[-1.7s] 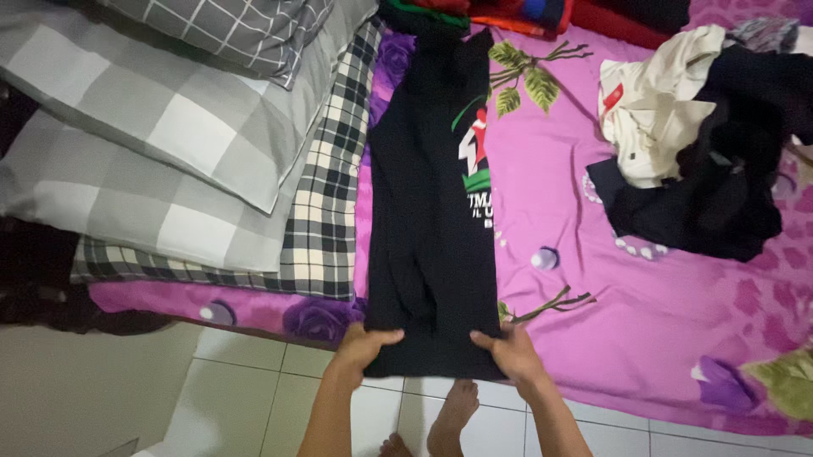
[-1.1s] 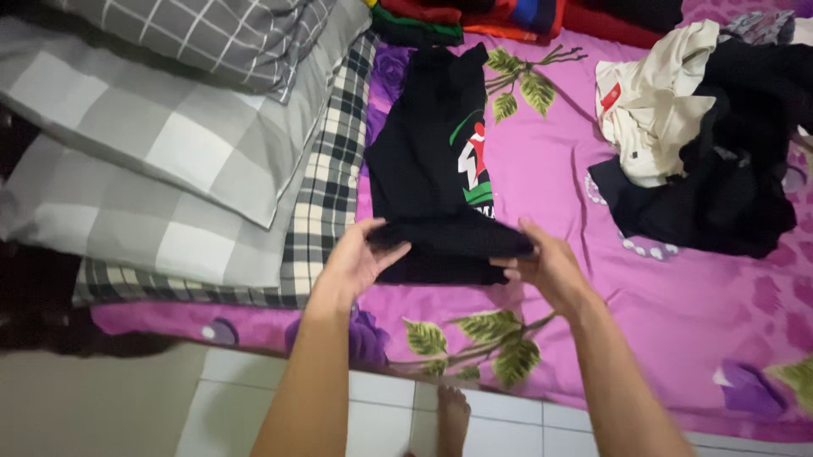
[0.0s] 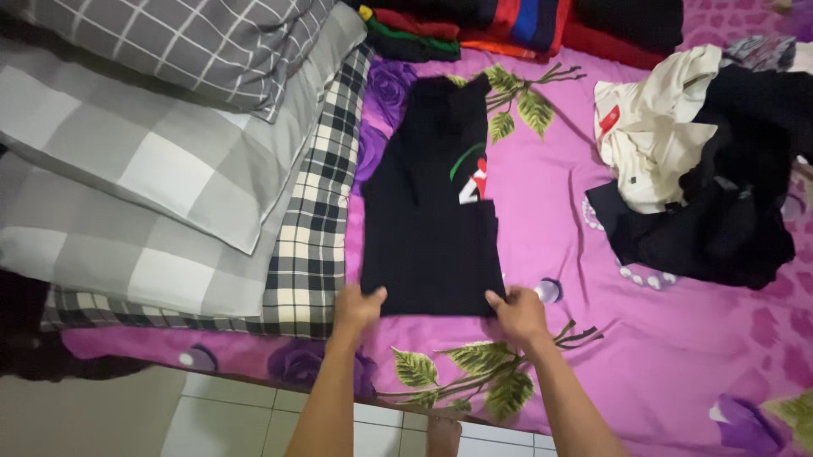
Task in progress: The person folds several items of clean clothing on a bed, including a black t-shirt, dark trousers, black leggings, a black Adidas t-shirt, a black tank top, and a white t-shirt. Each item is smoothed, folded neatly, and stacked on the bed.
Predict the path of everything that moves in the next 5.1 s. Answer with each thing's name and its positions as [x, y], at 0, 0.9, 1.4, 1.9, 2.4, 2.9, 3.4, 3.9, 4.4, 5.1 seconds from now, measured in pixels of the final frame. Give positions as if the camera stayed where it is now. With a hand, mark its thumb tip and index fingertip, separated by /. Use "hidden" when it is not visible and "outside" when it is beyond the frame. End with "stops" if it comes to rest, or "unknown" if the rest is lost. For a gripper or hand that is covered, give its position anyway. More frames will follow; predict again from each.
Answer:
black t-shirt with printed logo: [429, 213] [448, 215] [428, 187] [444, 219] [466, 206] [516, 107] [500, 59] [510, 71] [560, 88] [513, 1]
left hand: [383, 290]/[362, 293] [380, 206]/[387, 215] [393, 150]/[354, 150] [417, 224]/[415, 228] [438, 200]/[432, 196] [559, 40]/[491, 50] outside outside outside outside
right hand: [489, 294]/[500, 301] [544, 217]/[531, 236] [477, 157]/[512, 132] [480, 222]/[478, 215] [552, 201]/[542, 183] outside/[780, 9] outside outside outside/[724, 15] outside

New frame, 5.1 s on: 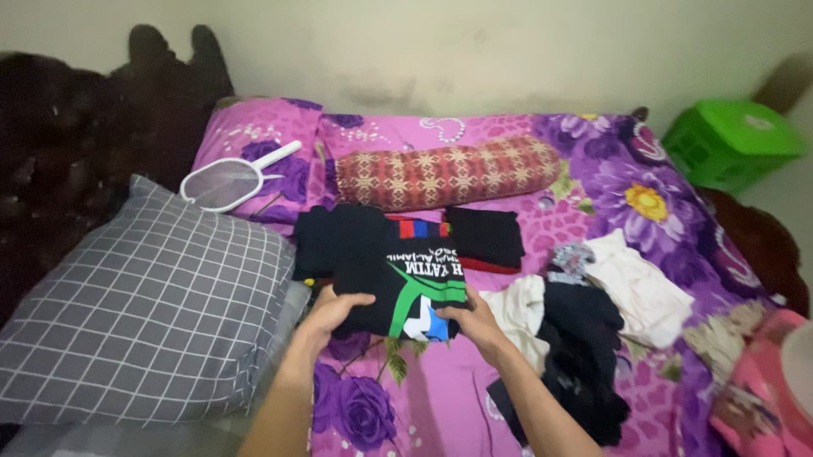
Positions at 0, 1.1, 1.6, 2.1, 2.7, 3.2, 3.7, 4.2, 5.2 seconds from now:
black t-shirt with printed logo: [400, 282] [345, 231] [343, 223] [342, 234] stops
left hand: [372, 300]/[370, 287] [332, 275]/[325, 248] [329, 255]/[317, 231] [350, 279]/[338, 251] [401, 317]/[393, 280] [482, 358]/[480, 316] [618, 387]/[612, 349] [673, 375]/[656, 345] [599, 341]/[584, 325]
right hand: [441, 315]/[443, 289] [358, 262]/[361, 237] [365, 253]/[368, 225] [410, 286]/[414, 255] [468, 329]/[478, 295] [536, 388]/[550, 355] [664, 423]/[675, 396] [689, 402]/[684, 382] [590, 340]/[595, 339]

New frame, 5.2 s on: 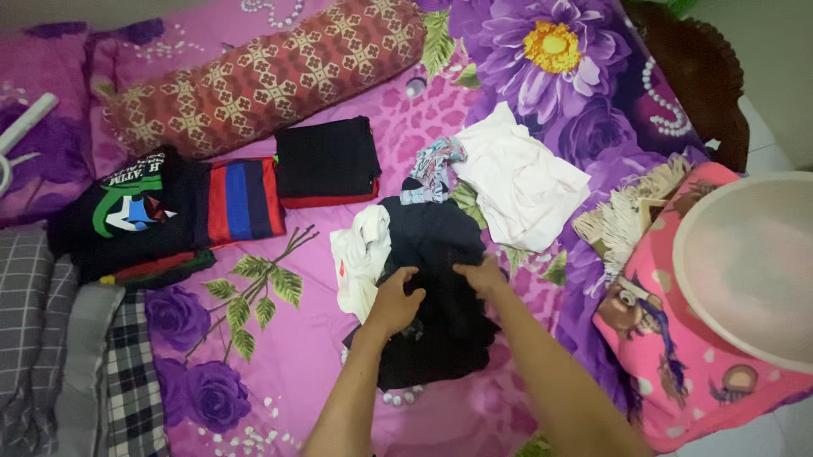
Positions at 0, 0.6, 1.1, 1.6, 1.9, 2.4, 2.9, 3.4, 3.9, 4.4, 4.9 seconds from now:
dark trousers: [434, 248] [478, 239] [539, 277] [538, 284] [517, 247] outside [453, 316] outside outside outside outside
left hand: [420, 291]/[413, 269] [457, 241]/[448, 212] [505, 236]/[490, 171] [481, 134]/[479, 133] outside unknown
right hand: [455, 266]/[470, 258] [536, 237]/[535, 222] [697, 208]/[689, 179] outside outside unknown

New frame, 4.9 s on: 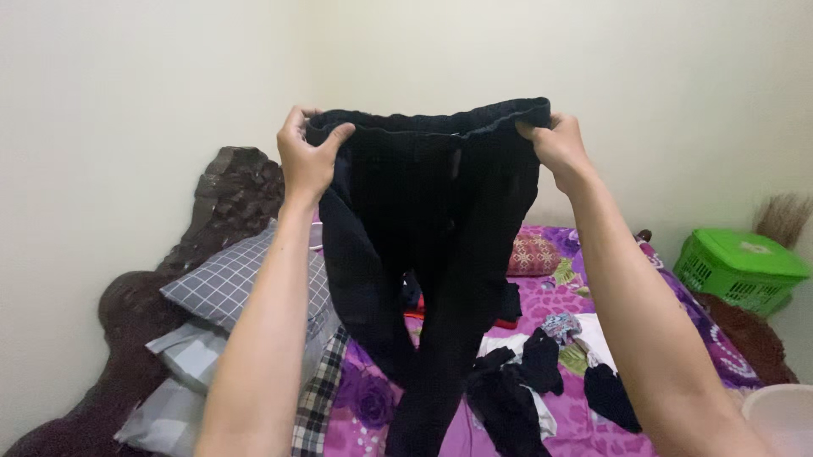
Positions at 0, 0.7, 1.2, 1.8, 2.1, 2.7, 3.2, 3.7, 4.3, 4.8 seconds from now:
dark trousers: [429, 254] [409, 320] [402, 357] [406, 349] [405, 371] [403, 393] [408, 399] [405, 393] [409, 378] [411, 371]
left hand: [354, 124]/[331, 120] [347, 176]/[330, 167] [377, 288]/[370, 278] [382, 286]/[375, 279] [366, 372]/[359, 368] outside outside [459, 440]/[440, 431] [479, 405]/[455, 399] [462, 386]/[456, 389]
right hand: [519, 124]/[519, 129] [494, 186]/[498, 187] [468, 302]/[480, 294] [451, 312]/[470, 299] [464, 391]/[475, 389] outside outside [488, 394]/[493, 393] [472, 339]/[481, 338] [468, 337]/[469, 340]

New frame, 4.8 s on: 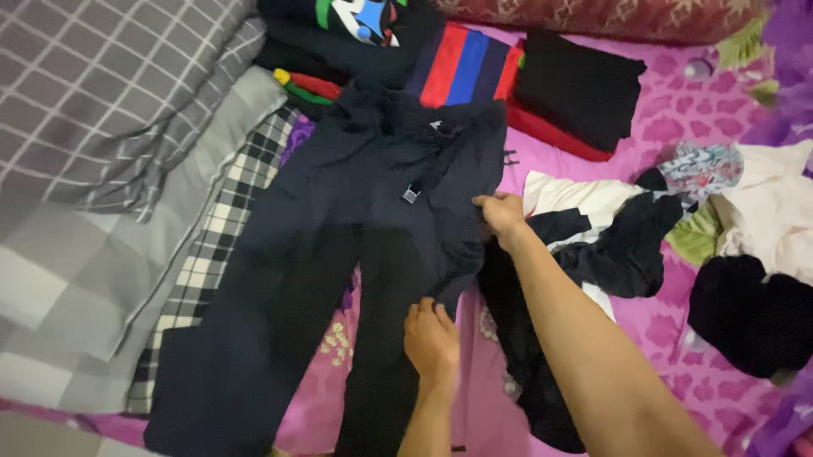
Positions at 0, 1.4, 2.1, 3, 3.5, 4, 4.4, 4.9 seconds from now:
dark trousers: [356, 260] [277, 227] [281, 229] [253, 314] [244, 315] [235, 325] [213, 367] [236, 372]
left hand: [441, 304]/[431, 300] [256, 266]/[208, 252] [253, 296]/[219, 270] [268, 425]/[247, 428] [176, 437]/[164, 412] outside/[159, 434] outside/[126, 449] outside
right hand: [477, 200]/[479, 201] [341, 134]/[347, 130] [360, 145]/[378, 118] outside/[288, 447] outside outside/[254, 447] outside outside

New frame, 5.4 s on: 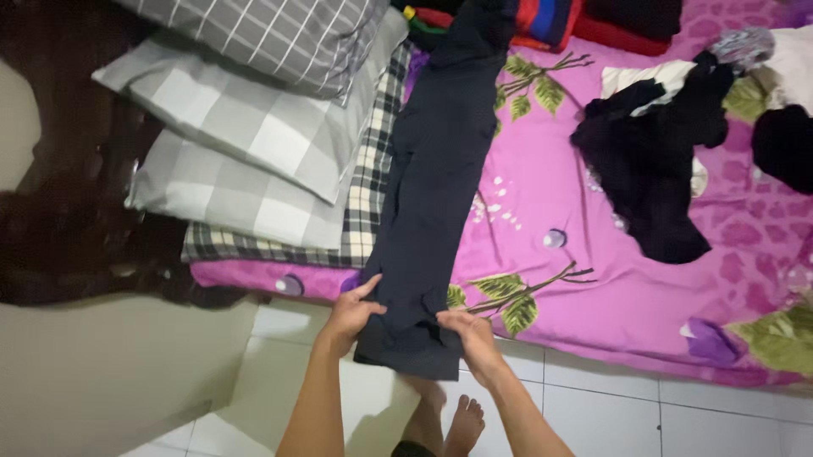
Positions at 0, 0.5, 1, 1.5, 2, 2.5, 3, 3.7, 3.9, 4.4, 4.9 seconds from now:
dark trousers: [432, 197] [446, 152] [455, 143] [452, 151] [462, 189] [465, 174] [466, 148] [474, 110] [474, 110] [473, 117] [476, 166]
left hand: [380, 314]/[380, 285] [386, 203]/[406, 213] [408, 198]/[391, 195] [412, 232]/[400, 237] [424, 296]/[415, 287] [413, 250]/[415, 246] [411, 159]/[416, 177] [464, 126]/[453, 99] [464, 150]/[452, 127] [446, 156]/[418, 157] [448, 207]/[432, 212]
right hand: [446, 322]/[437, 318] [494, 211]/[483, 225] [484, 214]/[484, 223] [457, 244]/[461, 250] [481, 304]/[484, 302] [508, 270]/[505, 262] [531, 148]/[520, 172] [468, 123]/[485, 91] [465, 144]/[479, 112] [496, 155]/[522, 158] [506, 199]/[519, 212]

